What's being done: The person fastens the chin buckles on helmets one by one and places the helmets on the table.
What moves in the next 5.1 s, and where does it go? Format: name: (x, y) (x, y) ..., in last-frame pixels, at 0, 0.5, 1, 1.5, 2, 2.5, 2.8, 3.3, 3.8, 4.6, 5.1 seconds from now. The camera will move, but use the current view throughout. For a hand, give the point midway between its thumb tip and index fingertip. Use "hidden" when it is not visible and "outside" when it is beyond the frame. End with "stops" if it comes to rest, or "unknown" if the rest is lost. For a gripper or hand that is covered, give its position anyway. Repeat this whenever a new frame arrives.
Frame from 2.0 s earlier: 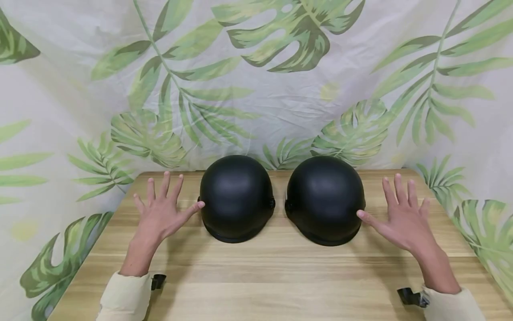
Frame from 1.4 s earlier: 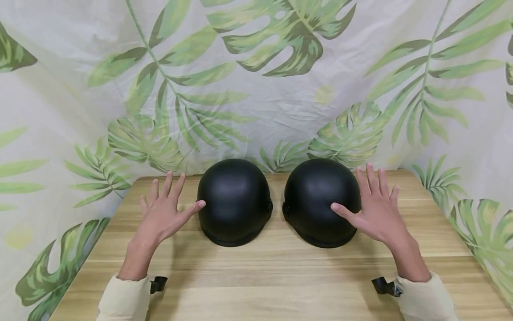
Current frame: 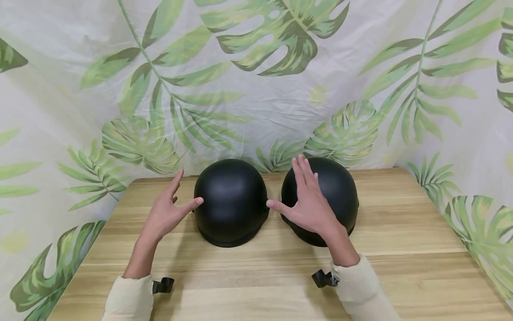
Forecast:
black helmet with chin strap: (231, 202) (231, 202) (231, 202) (231, 202) (231, 202) (231, 202) (230, 202) (229, 202) (224, 200) (222, 198) (219, 197)
right hand: (272, 179) (254, 181) (245, 184) (247, 184) (246, 190) stops

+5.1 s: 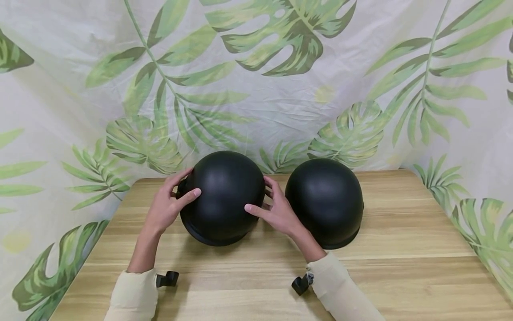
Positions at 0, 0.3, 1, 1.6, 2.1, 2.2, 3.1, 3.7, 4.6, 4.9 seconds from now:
black helmet with chin strap: (222, 197) (222, 194) (223, 194) (224, 191) (227, 190) (228, 190) (226, 193) (231, 193) stops
left hand: (188, 178) (189, 174) (189, 174) (184, 167) (185, 168) (186, 167) (199, 166) (208, 169) (217, 172) (206, 169)

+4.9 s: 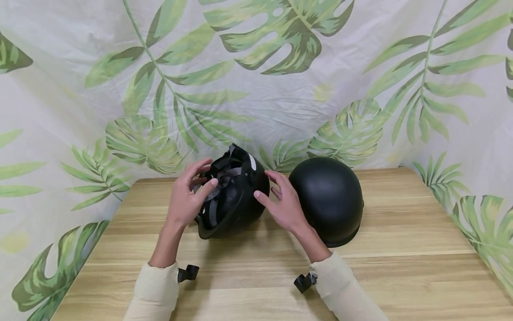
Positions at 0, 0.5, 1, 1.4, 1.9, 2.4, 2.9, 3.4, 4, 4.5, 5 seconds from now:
left hand: (206, 169) (198, 170) (190, 173) (184, 177) (185, 180) (187, 186) (187, 188) (188, 186) (184, 186) (173, 184) (161, 184)
right hand: (251, 181) (257, 177) (260, 177) (261, 179) (260, 185) (264, 195) (265, 197) (266, 196) (261, 198) (255, 189) (218, 186)

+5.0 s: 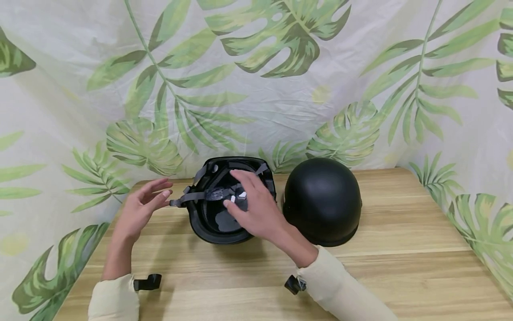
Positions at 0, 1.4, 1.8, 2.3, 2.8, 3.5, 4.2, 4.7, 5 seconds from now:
left hand: (162, 185) (177, 193) (182, 193) (179, 194) (168, 185) (167, 169) (185, 159) (200, 170) (207, 172)
right hand: (219, 186) (190, 200) (188, 211) (190, 214) (201, 209) (223, 177) (236, 160) (243, 175) (239, 180)

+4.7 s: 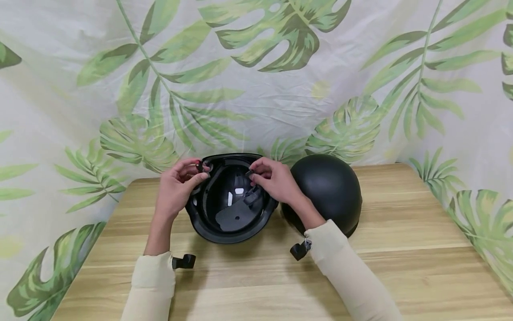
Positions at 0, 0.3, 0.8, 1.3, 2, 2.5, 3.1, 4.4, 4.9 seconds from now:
left hand: (197, 168) (204, 170) (217, 181) (219, 184) (226, 189) stops
right hand: (241, 173) (237, 178) (242, 181) (240, 185) stops

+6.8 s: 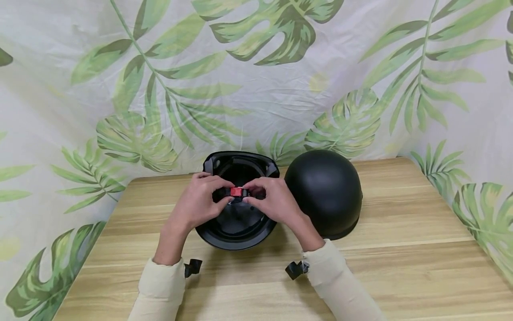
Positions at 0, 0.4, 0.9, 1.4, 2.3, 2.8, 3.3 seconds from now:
black helmet with chin strap: (237, 201) (238, 200) (236, 201) (229, 197) (230, 196) (228, 194) (225, 191)
left hand: (225, 193) (224, 194) (223, 195) (211, 184) (191, 181) (186, 179) (180, 180)
right hand: (234, 194) (235, 195) (235, 193) (239, 191) (253, 187) (253, 188) (250, 191)

